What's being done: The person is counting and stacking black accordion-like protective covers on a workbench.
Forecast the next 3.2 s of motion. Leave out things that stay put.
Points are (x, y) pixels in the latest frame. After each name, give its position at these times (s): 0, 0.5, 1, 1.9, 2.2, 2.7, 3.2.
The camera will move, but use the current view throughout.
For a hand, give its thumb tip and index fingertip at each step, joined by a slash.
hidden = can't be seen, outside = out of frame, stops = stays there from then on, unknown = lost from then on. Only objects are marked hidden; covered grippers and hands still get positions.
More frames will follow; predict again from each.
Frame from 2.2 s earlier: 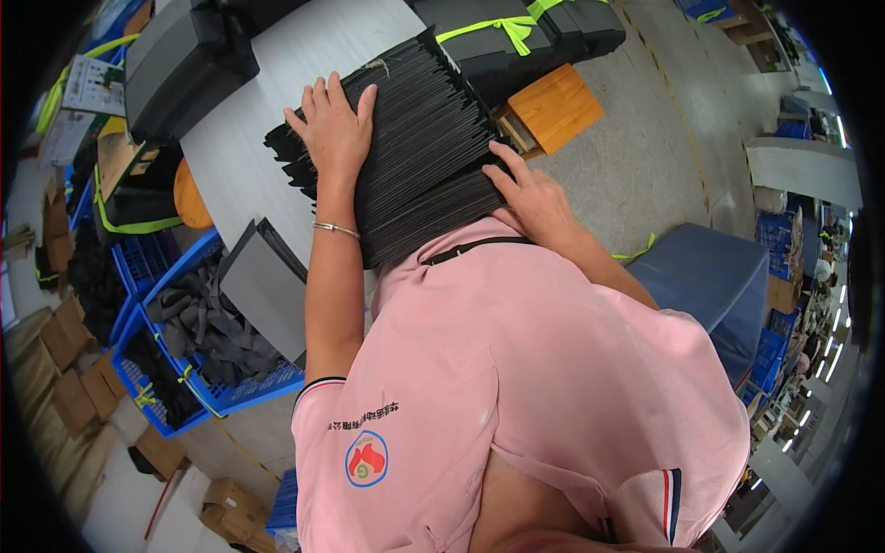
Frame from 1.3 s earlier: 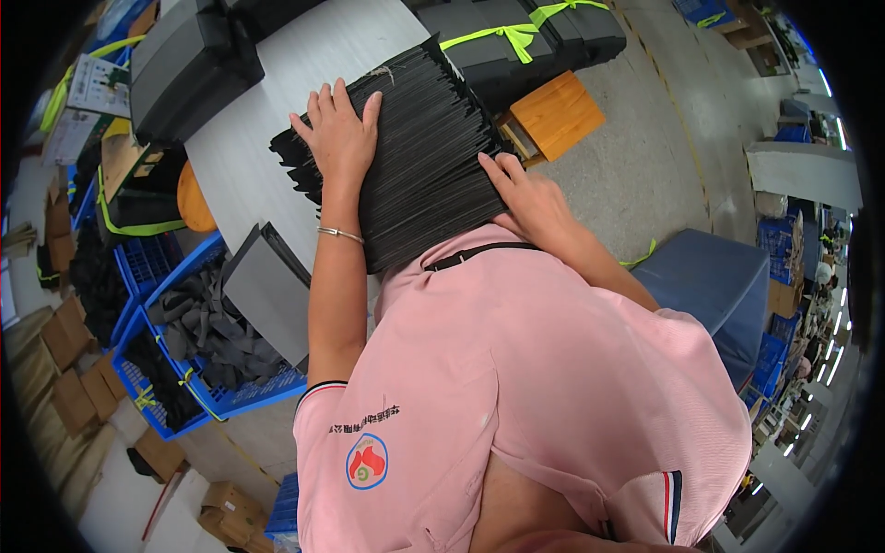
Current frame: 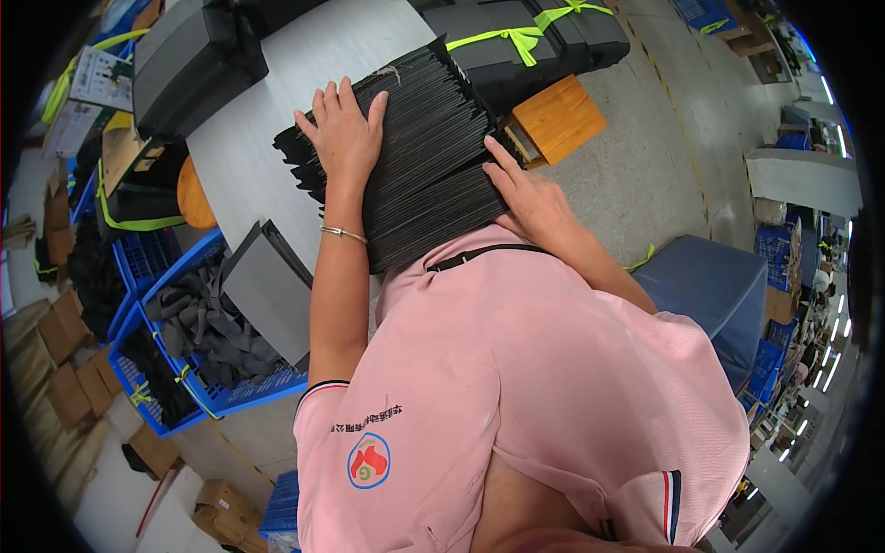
right hand: (502, 214)/(491, 168) (503, 215)/(492, 169) (473, 203)/(482, 145) (477, 191)/(487, 158) (470, 188)/(477, 142) (468, 185)/(479, 141) (468, 181)/(483, 149)

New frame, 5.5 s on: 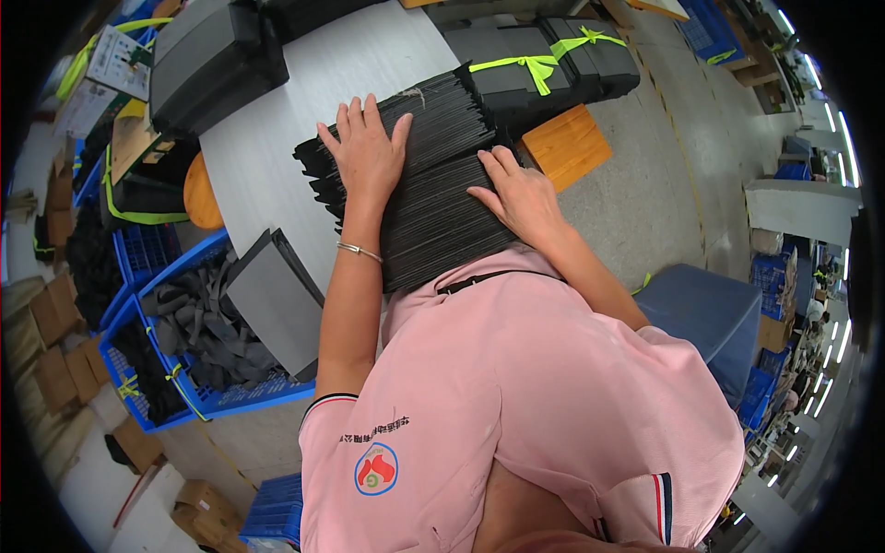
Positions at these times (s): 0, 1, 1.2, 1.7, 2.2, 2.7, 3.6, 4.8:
large stack of black covers: (420, 181) (420, 180) (420, 179) (419, 180) (419, 180) (418, 180) (419, 181) (417, 208)
right hand: (471, 192)/(486, 152) (463, 186)/(480, 136) (465, 187)/(482, 140) (467, 182)/(484, 150) (460, 176)/(478, 128) (462, 172)/(483, 139) (451, 168)/(472, 119) (453, 161)/(473, 125)

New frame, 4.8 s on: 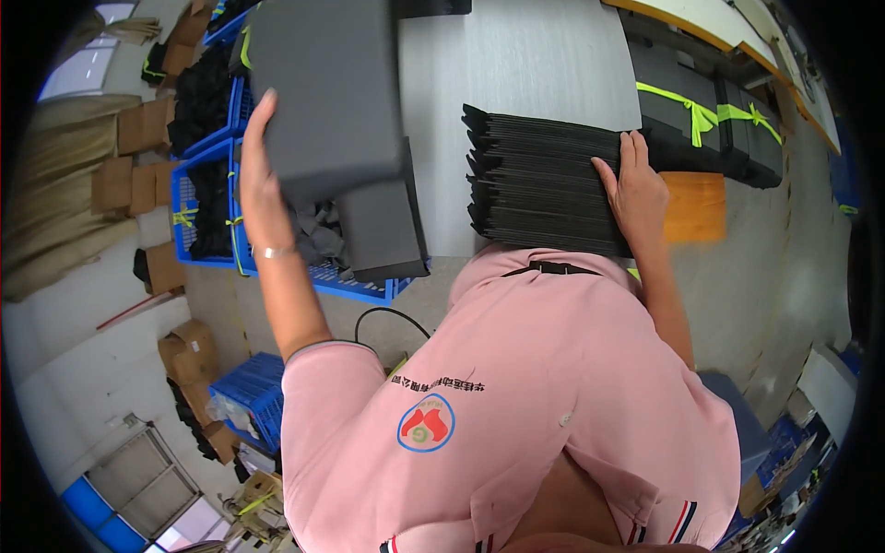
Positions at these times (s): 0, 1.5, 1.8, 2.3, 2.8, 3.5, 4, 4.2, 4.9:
large stack of black covers: (546, 182) (560, 188) (560, 185) (532, 32) (407, 46) outside outside outside outside
left hand: (266, 95)/(290, 87) (562, 161)/(545, 121) (573, 156)/(549, 131) (498, 59)/(498, 52) (435, 116)/(433, 101) (370, 176)/(350, 166) (373, 185)/(353, 171) (367, 169)/(347, 164) (380, 175)/(357, 160)
right hand: (597, 159)/(629, 137) (664, 207)/(677, 193) (601, 244)/(597, 236) (599, 55)/(608, 9) (435, 87)/(385, 58) (411, 16)/outside outside outside (480, 91)/(466, 57)

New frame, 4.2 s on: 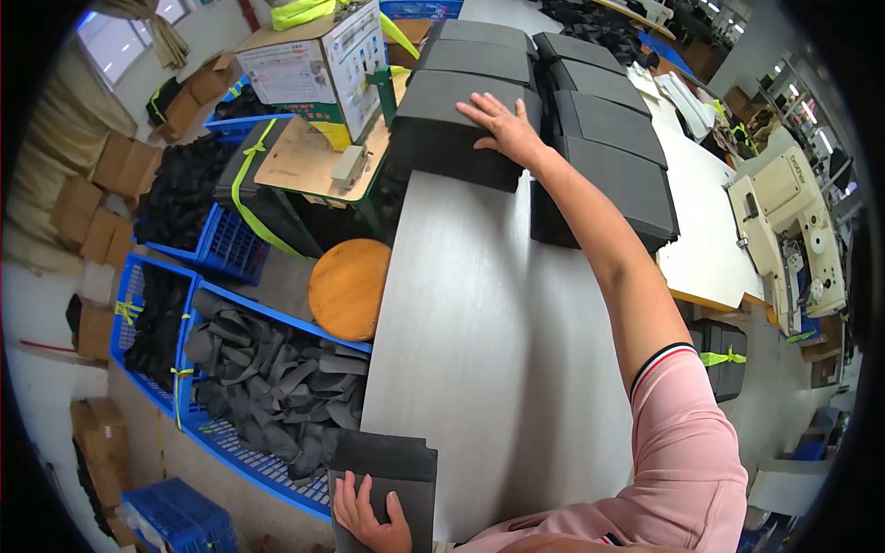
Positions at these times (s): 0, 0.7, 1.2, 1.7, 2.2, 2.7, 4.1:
small stack of gray-black covers: (384, 492) (384, 492) (382, 511) (373, 499) (527, 517) (559, 518) (579, 520)
tall stack of dark gray covers: (477, 61) (497, 59) stops
tall stack of dark gray covers: (484, 35) hidden hidden hidden hidden hidden (732, 180)
left hand: (392, 491)/(367, 477) (399, 487)/(375, 468) (362, 510)/(317, 489) (325, 488)/(311, 460) (467, 522)/(474, 496) (507, 537)/(497, 529) (572, 504)/(575, 480)
right hand: (481, 145)/(459, 106) (505, 386)/(506, 351) (436, 496)/(431, 482) (411, 494)/(414, 482) (559, 515)/(553, 483) (561, 499)/(556, 471) (655, 428)/(645, 424)

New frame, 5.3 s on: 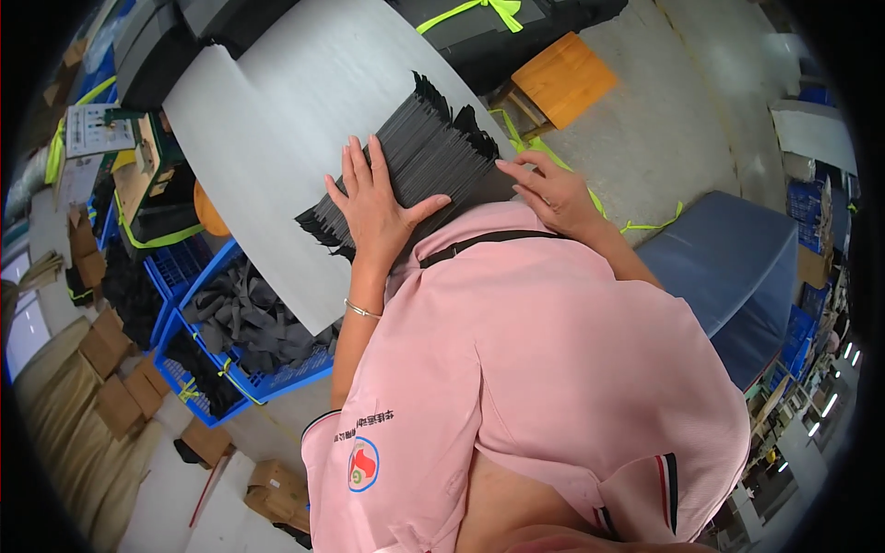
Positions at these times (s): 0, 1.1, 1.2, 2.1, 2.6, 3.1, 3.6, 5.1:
right hand: (520, 191)/(503, 163) (511, 197)/(508, 190) (505, 200)/(494, 185) (495, 199)/(475, 173) (499, 195)/(490, 187) (494, 192)/(470, 168) (491, 191)/(474, 171) (485, 190)/(470, 167)

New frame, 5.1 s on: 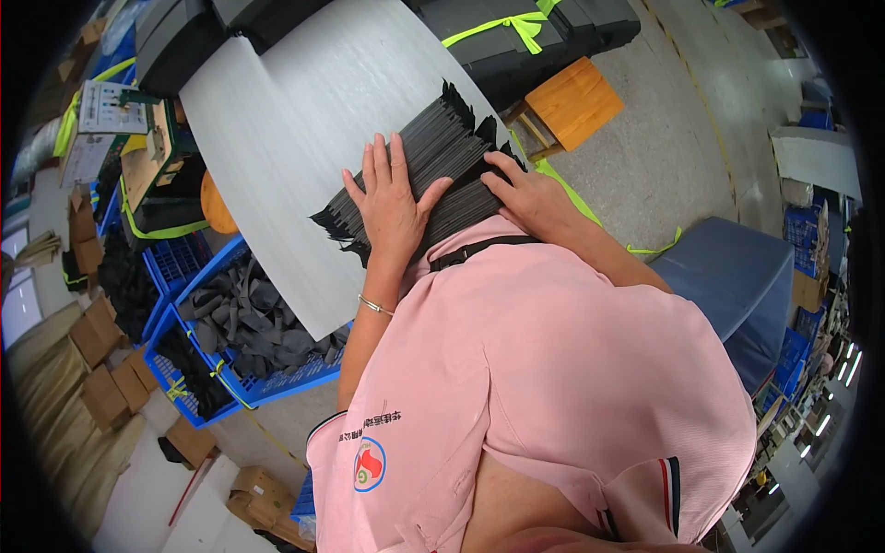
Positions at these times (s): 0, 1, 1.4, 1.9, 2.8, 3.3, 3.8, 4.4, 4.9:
right hand: (503, 203)/(491, 179) (501, 197)/(478, 163) (504, 199)/(486, 172) (502, 201)/(470, 151) (499, 194)/(470, 160) (496, 188)/(461, 147) (496, 187)/(464, 150) (501, 191)/(465, 153) (498, 186)/(467, 159)

